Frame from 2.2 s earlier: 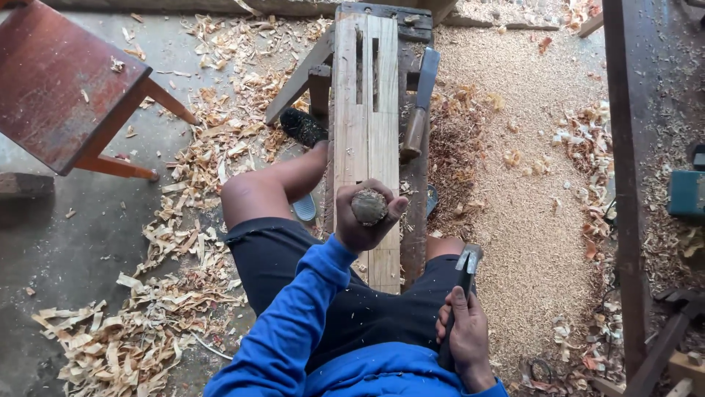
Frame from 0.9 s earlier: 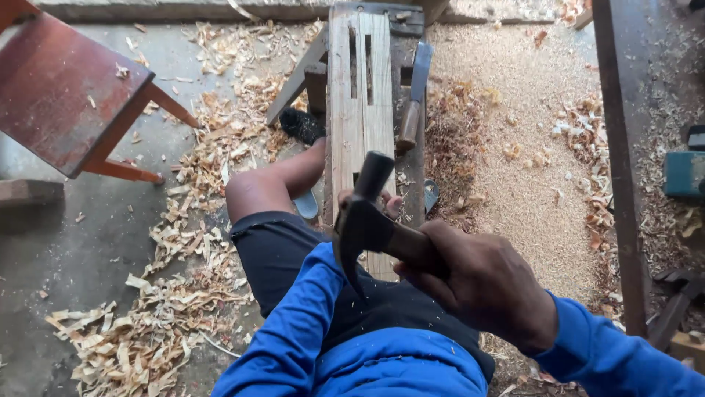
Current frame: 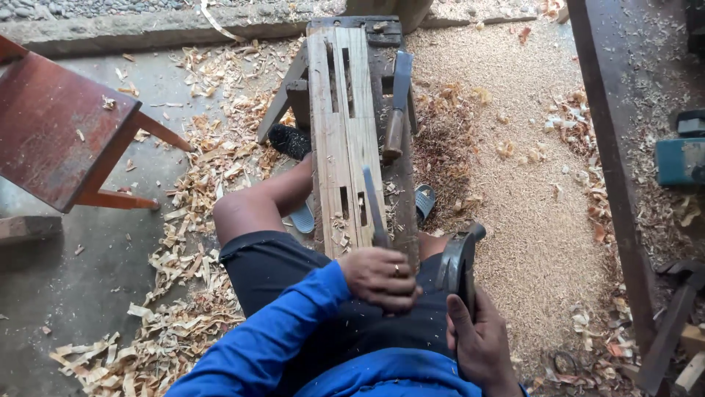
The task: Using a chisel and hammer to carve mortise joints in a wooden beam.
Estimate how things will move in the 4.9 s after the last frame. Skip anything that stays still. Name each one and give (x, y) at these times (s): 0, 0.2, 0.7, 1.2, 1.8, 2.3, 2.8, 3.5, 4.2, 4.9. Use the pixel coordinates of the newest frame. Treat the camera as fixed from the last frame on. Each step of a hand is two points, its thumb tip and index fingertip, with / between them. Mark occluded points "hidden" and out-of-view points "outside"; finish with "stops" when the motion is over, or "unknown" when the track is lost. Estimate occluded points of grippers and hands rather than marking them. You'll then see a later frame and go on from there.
narrow chisel with round wooden handle: (379, 234) (345, 193) (367, 233) (371, 254) (353, 169) (371, 228) (370, 255) (379, 265) (349, 220) (377, 258)
claw hammer with dark handle: (462, 281) (459, 284) (447, 288) (395, 318) (450, 285) (454, 298) (402, 286) (466, 290) (466, 293) (457, 311)
left hand: (408, 298)/(416, 293) (390, 187)/(380, 183) (397, 224)/(380, 217) (408, 289)/(393, 285) (387, 158)/(375, 159) (402, 226)/(389, 228) (403, 261)/(396, 254) (400, 270)/(391, 268) (385, 211)/(366, 207) (409, 260)/(395, 262)
right hand: (452, 298)/(447, 300) (450, 304)/(445, 312) (440, 309)/(439, 322) (412, 346)/(422, 317) (436, 311)/(448, 309) (440, 320)/(447, 321) (412, 317)/(430, 299) (453, 311)/(455, 316) (450, 313)/(447, 314) (443, 331)/(445, 326)

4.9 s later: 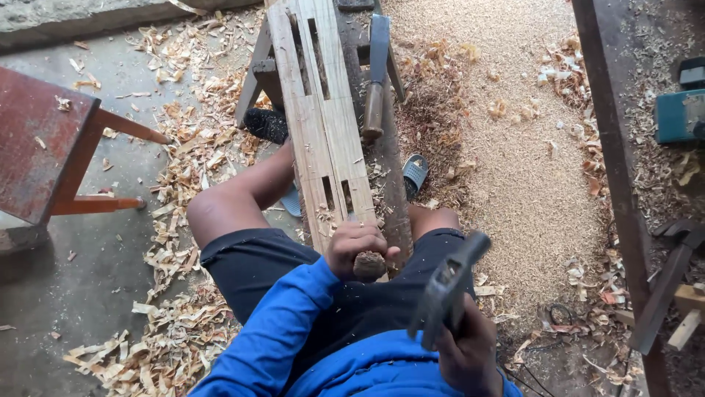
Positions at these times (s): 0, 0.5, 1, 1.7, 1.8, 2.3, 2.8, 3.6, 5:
narrow chisel with round wooden handle: (363, 253) (351, 187) (358, 189) (297, 135) (299, 132) (369, 179) (343, 162) (346, 144) (376, 296)
claw hammer with dark handle: (449, 300) (439, 269) (461, 285) (462, 289) (464, 286) (443, 282) (445, 287) (442, 74) (450, 280)
left hand: (396, 252)/(382, 255) (377, 169)/(361, 171) (388, 183)/(376, 183) (301, 82)/(304, 104) (304, 89)/(303, 103) (394, 188)/(386, 169) (355, 127)/(351, 134) (368, 152)/(362, 150) (405, 307)/(396, 302)
right hand: (436, 321)/(438, 315) (429, 291)/(443, 284) (448, 305)/(448, 311) (451, 300)/(447, 318) (456, 293)/(449, 309) (435, 298)/(431, 309) (438, 302)/(433, 311) (427, 147)/(436, 111) (445, 305)/(445, 318)

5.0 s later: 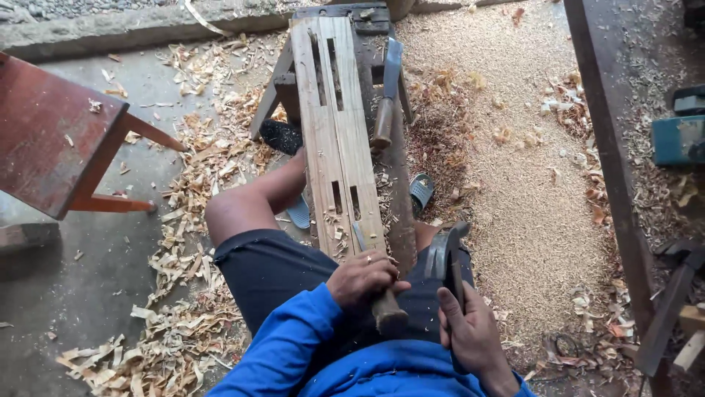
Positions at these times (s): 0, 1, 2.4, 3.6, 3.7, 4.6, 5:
narrow chisel with round wooden handle: (376, 281) (374, 263) (368, 264) (362, 247) (359, 233) (368, 240) (367, 235)
claw hammer with dark handle: (448, 270) (478, 396) (414, 315) (384, 302) (396, 285) (408, 290) (396, 288)
left hand: (404, 294)/(394, 286) (403, 278)/(391, 276) (375, 288)/(384, 277) (369, 274)/(376, 274) (367, 232)/(371, 230) (377, 267)/(389, 267) (375, 264)/(389, 266)
right hand: (442, 292)/(442, 308) (434, 382)/(448, 358) (409, 335)/(422, 332) (403, 319)/(408, 293) (404, 306)/(412, 287) (418, 308)/(430, 293) (412, 302)/(420, 288)

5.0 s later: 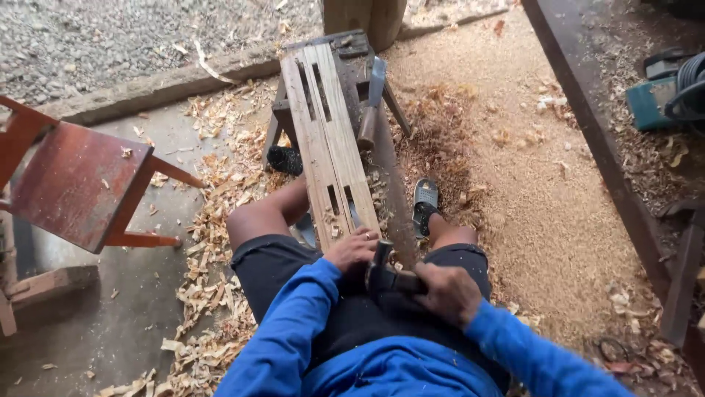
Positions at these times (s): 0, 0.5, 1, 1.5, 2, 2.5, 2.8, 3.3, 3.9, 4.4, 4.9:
narrow chisel with round wooden handle: (360, 232) (347, 174) (363, 252) (364, 248) (365, 243) (343, 145) (343, 156) (351, 162) (341, 122) (325, 139) (333, 156)
claw hammer with dark handle: (394, 280) (432, 231) (400, 319) (425, 372) (395, 277) (423, 271) (424, 246) (365, 135) (447, 240) (437, 247) (411, 203)
left hand: (372, 259)/(385, 259) (363, 176)/(358, 180) (374, 268)/(385, 259) (377, 259)/(386, 252) (381, 250)/(383, 244) (373, 144)/(357, 152) (366, 152)/(357, 150) (373, 162)/(364, 159) (351, 92)/(343, 106) (344, 130)/(337, 126) (352, 143)/(341, 142)
right hand: (411, 293)/(418, 277) (425, 249)/(438, 246) (407, 342)/(414, 307) (416, 350)/(419, 331) (394, 290)/(407, 283) (420, 284)/(421, 299) (422, 257)/(421, 273) (373, 158)/(385, 152) (455, 235)/(443, 254) (443, 245)/(430, 262) (415, 211)/(405, 226)

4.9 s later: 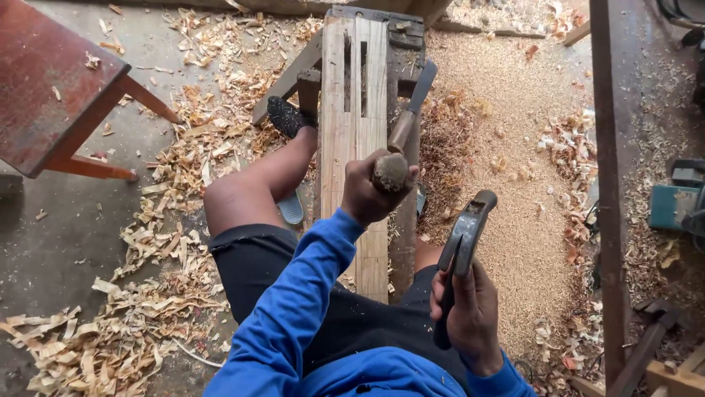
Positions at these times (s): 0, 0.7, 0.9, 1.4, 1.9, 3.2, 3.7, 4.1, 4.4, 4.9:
narrow chisel with round wooden handle: (388, 174) (382, 186) (377, 184) (372, 190) (399, 156) (375, 166) (378, 144) (369, 152) (383, 134) (395, 149)
claw hammer with dark handle: (459, 254) (460, 254) (475, 250) (433, 202) (487, 265) (425, 152) (457, 234) (456, 267) (453, 271) (448, 257)
left hand: (417, 169)/(400, 160) (410, 179)/(393, 179) (403, 177)/(388, 175) (402, 198)/(391, 180) (417, 139)/(405, 142) (400, 166)/(391, 150) (399, 141)/(390, 129) (392, 125)/(386, 124) (411, 125)/(400, 118) (419, 145)/(405, 138)
right hand: (466, 268)/(442, 272) (463, 272)/(440, 271) (478, 270)/(449, 268) (421, 246)/(435, 230) (488, 280)/(463, 272) (427, 194)/(433, 184) (455, 250)/(443, 260) (459, 279)/(442, 295) (455, 278)/(441, 295) (452, 266)/(437, 285)

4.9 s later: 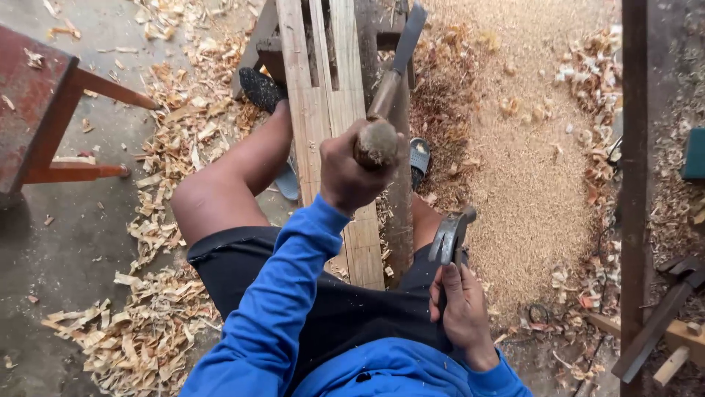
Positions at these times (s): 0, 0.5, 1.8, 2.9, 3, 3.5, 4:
narrow chisel with round wooden handle: (373, 148) (373, 155) (354, 134) (361, 136) (359, 135) (363, 129) (302, 151)
claw hammer with dark handle: (448, 254) (448, 245) (445, 260) (457, 293) (454, 293) (446, 280) (448, 286)
left hand: (402, 142)/(385, 133) (404, 144)/(384, 147) (377, 93)/(367, 97) (394, 124)/(379, 121) (391, 124)/(378, 120) (384, 90)/(373, 92) (346, 168)/(323, 154)
right hand: (452, 266)/(437, 283) (451, 258)/(435, 272) (450, 265)/(433, 280) (464, 289)/(444, 304) (459, 289)/(440, 304) (453, 280)/(435, 298) (455, 275)/(438, 294)

